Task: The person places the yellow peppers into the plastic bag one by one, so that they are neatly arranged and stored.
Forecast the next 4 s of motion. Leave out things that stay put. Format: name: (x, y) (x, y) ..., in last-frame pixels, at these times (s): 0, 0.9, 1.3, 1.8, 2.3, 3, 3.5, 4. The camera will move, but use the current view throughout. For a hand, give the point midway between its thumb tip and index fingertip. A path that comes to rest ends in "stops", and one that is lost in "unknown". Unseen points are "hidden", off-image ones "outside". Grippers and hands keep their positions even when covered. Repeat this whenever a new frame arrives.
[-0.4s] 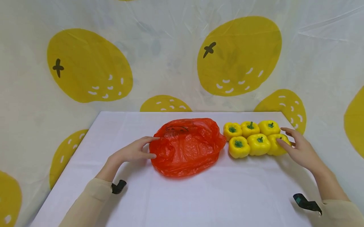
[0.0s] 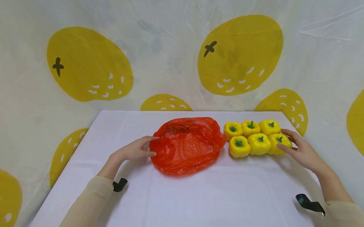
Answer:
yellow bell pepper: (279, 144) (281, 144) (284, 142) (291, 138) (282, 128) (250, 123) (232, 122) (216, 126)
right hand: (285, 137) (288, 142) (292, 140) (300, 135) (291, 125) (257, 121) (238, 121) (221, 124)

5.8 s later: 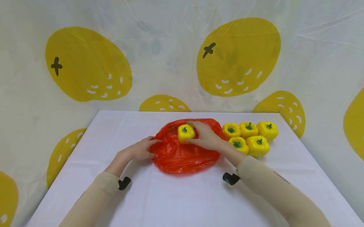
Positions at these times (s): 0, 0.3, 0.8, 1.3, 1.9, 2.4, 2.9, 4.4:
yellow bell pepper: (186, 134) (183, 134) (178, 134) (175, 133) (174, 133) (176, 133) stops
right hand: (190, 132) (186, 132) (181, 132) (178, 131) (177, 131) (178, 131) (180, 130) (189, 130)

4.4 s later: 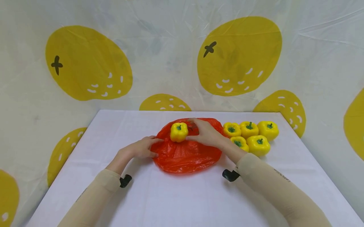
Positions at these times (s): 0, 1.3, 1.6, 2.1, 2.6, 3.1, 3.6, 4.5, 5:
yellow bell pepper: (268, 130) (268, 130) (268, 130) (268, 130) (268, 130) (267, 130) (268, 130) (272, 117) (257, 109)
right hand: (190, 130) (222, 122) (238, 116) (264, 113) (277, 117) (275, 126) (273, 127) (281, 113) (265, 104)

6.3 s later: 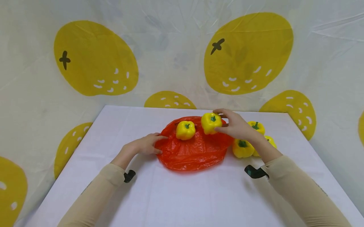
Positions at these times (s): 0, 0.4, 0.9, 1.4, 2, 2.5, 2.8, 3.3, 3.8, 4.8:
yellow bell pepper: (185, 131) (185, 131) (185, 131) (185, 131) (181, 131) (180, 130) (179, 130) stops
yellow bell pepper: (211, 123) (208, 128) (203, 130) (202, 129) (201, 129) (200, 127) (199, 126) (199, 128) (199, 129) (195, 130)
right hand: (218, 121) (214, 126) (209, 127) (207, 127) (207, 126) (207, 126) (206, 124) (205, 127) (205, 126) (201, 128)

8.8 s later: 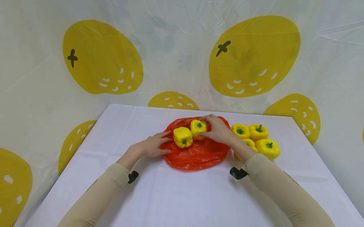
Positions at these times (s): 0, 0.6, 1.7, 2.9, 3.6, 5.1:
yellow bell pepper: (183, 137) (183, 137) (183, 138) (180, 131) stops
right hand: (203, 128) (203, 129) (188, 143) (182, 128) stops

